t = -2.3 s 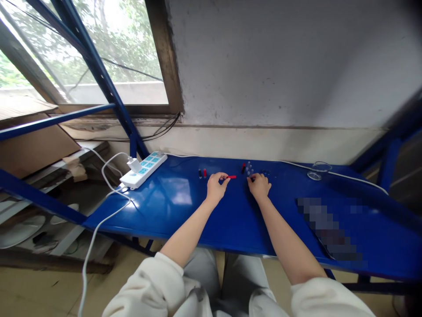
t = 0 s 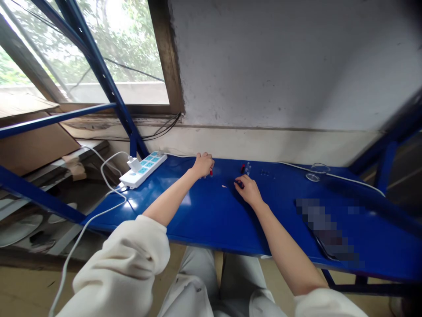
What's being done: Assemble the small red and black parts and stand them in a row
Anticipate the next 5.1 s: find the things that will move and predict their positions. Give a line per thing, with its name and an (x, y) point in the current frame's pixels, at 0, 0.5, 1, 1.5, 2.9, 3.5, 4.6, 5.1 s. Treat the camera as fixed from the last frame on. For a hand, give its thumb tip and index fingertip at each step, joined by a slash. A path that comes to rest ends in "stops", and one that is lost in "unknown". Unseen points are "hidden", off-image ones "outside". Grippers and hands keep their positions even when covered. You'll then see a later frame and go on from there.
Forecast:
small clear plastic tube: (249, 170) (249, 170) (249, 170) (249, 170) (249, 170) (237, 176) (237, 178) hidden
left hand: (209, 168)/(211, 170) (207, 169)/(209, 171) (208, 170)/(210, 170) (231, 171)/(235, 164) (229, 182)/(228, 181) (225, 177)/(222, 177) (230, 180)/(230, 175) (232, 184)/(233, 182)
right hand: (236, 183)/(235, 181) (237, 183)/(235, 181) (237, 183)/(235, 182) (247, 181)/(248, 177) (241, 179)/(244, 174) (243, 175)/(242, 175) (243, 174)/(242, 176) (241, 180)/(238, 174)

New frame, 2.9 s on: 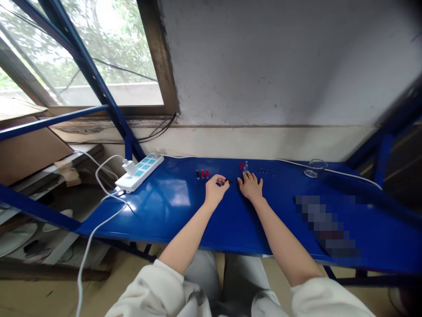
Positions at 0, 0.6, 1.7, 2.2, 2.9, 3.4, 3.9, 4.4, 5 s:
small black cap: (227, 180) (226, 177) (231, 177) (234, 182) (212, 171) stops
small clear plastic tube: (246, 169) (235, 176) (236, 178) hidden hidden hidden hidden hidden (212, 168)
left hand: (228, 182)/(227, 181) (223, 177)/(221, 177) (229, 180)/(228, 175) (231, 184)/(232, 181) (211, 167)/(211, 167) (211, 169)/(212, 170) (212, 171)/(213, 170) (226, 169)/(228, 163) (238, 170)/(243, 163)
right hand: (240, 178)/(243, 173) (242, 174)/(241, 175) (242, 174)/(240, 176) (240, 179)/(237, 173) (237, 184)/(231, 176) (237, 183)/(231, 176) (238, 182)/(232, 175) (244, 181)/(243, 172) (244, 185)/(246, 174)

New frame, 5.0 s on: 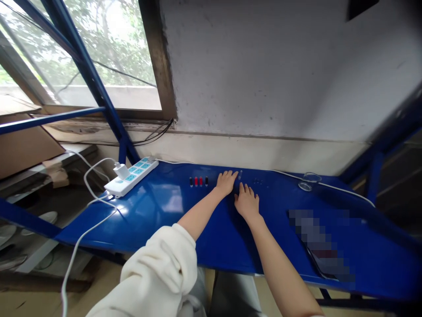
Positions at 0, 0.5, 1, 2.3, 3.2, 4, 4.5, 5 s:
small red cap: (233, 180) (230, 184) (220, 185) (219, 183) (219, 188) (213, 182) stops
small clear plastic tube: (240, 174) (240, 174) (240, 174) (227, 182) (216, 190) (213, 177) stops
left hand: (233, 179)/(238, 172) (227, 184)/(229, 183) (218, 187)/(217, 186) (216, 185)/(214, 184) (202, 180)/(202, 178) (216, 190)/(216, 193) (221, 196)/(223, 198) (220, 195)/(221, 198)
right hand: (238, 195)/(240, 184) (233, 189)/(237, 181) (234, 182)/(236, 178) (233, 179)/(233, 181) (217, 190)/(216, 189) (218, 191)/(220, 188) (229, 191)/(226, 192) (229, 192)/(226, 192)

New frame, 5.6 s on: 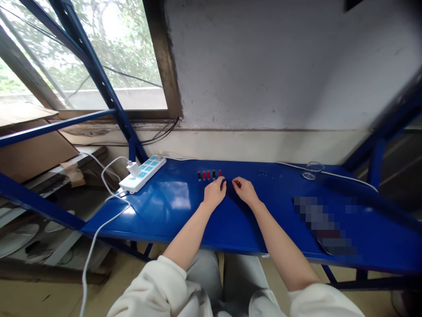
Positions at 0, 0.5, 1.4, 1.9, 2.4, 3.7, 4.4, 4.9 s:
small red cap: (220, 173) (222, 175) (227, 177) (227, 177) (226, 179) (244, 167) (239, 167) (240, 166)
small clear plastic tube: (220, 170) (224, 172) (232, 178) (231, 177) (229, 172) (246, 166) stops
left hand: (225, 183)/(225, 177) (222, 178)/(223, 172) (223, 175)/(224, 179) (224, 175)/(224, 175) (223, 174)/(223, 178) (229, 186)/(232, 187) (231, 188)/(233, 189) (222, 184)/(219, 170)
right hand: (235, 183)/(231, 184) (233, 183)/(230, 184) (233, 177)/(233, 182) (232, 179)/(231, 178) (235, 175)/(235, 176) (241, 169)/(242, 170) (242, 170)/(241, 169) (242, 173)/(243, 172)

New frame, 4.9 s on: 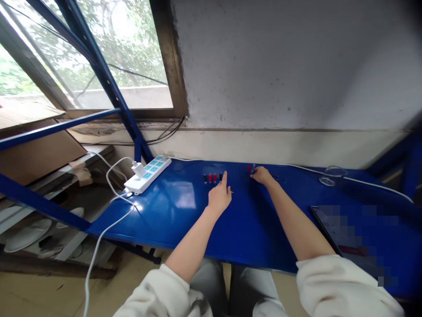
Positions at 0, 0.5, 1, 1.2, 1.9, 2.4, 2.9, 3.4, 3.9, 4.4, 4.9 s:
small black cap: (220, 177) (226, 179) (233, 182) (235, 182) (236, 184) (235, 184) (232, 182) (234, 184) (236, 184) (253, 176) (249, 172)
small clear plastic tube: (220, 173) (229, 177) (238, 183) (240, 183) (240, 184) (240, 184) (246, 173) (235, 178) (245, 175) (254, 174) (253, 171)
left hand: (229, 188)/(226, 172) (224, 182)/(222, 171) (233, 182)/(234, 180) (234, 182)/(234, 181) (232, 180)/(232, 189) (230, 178)/(229, 190) (229, 178)/(229, 185) (234, 181)/(233, 185) (235, 184)/(236, 182) (233, 188)/(237, 184) (236, 190)/(241, 188)
right hand: (251, 176)/(252, 174) (239, 188)/(236, 189) (244, 179)/(242, 190) (245, 179)/(244, 190) (243, 181)/(243, 192) (243, 181)/(243, 192) (255, 175)/(249, 181) (236, 186)/(235, 186) (234, 188)/(235, 190) (253, 178)/(255, 180) (249, 174)/(250, 175)

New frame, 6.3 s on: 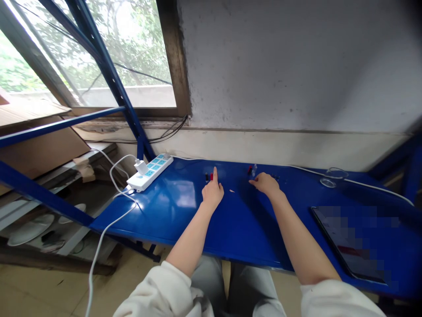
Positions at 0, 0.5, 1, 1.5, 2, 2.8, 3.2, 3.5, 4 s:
small red cap: (216, 177) (232, 179) (235, 181) (228, 178) (232, 183) (250, 175) stops
small clear plastic tube: (226, 176) (238, 180) (240, 181) (235, 178) (234, 178) (254, 174) stops
left hand: (221, 185)/(214, 169) (227, 180)/(229, 177) (230, 178)/(232, 184) (223, 175)/(225, 181) (232, 179)/(234, 180) (235, 187)/(237, 183) (237, 189)/(240, 184) (238, 190)/(240, 185) (221, 183)/(214, 169)
right hand: (250, 181)/(254, 183) (242, 179)/(241, 187) (242, 179)/(242, 189) (239, 181)/(239, 181) (234, 186)/(233, 185) (250, 177)/(251, 179) (249, 176)/(250, 178) (250, 177)/(252, 180) (251, 179)/(256, 182)

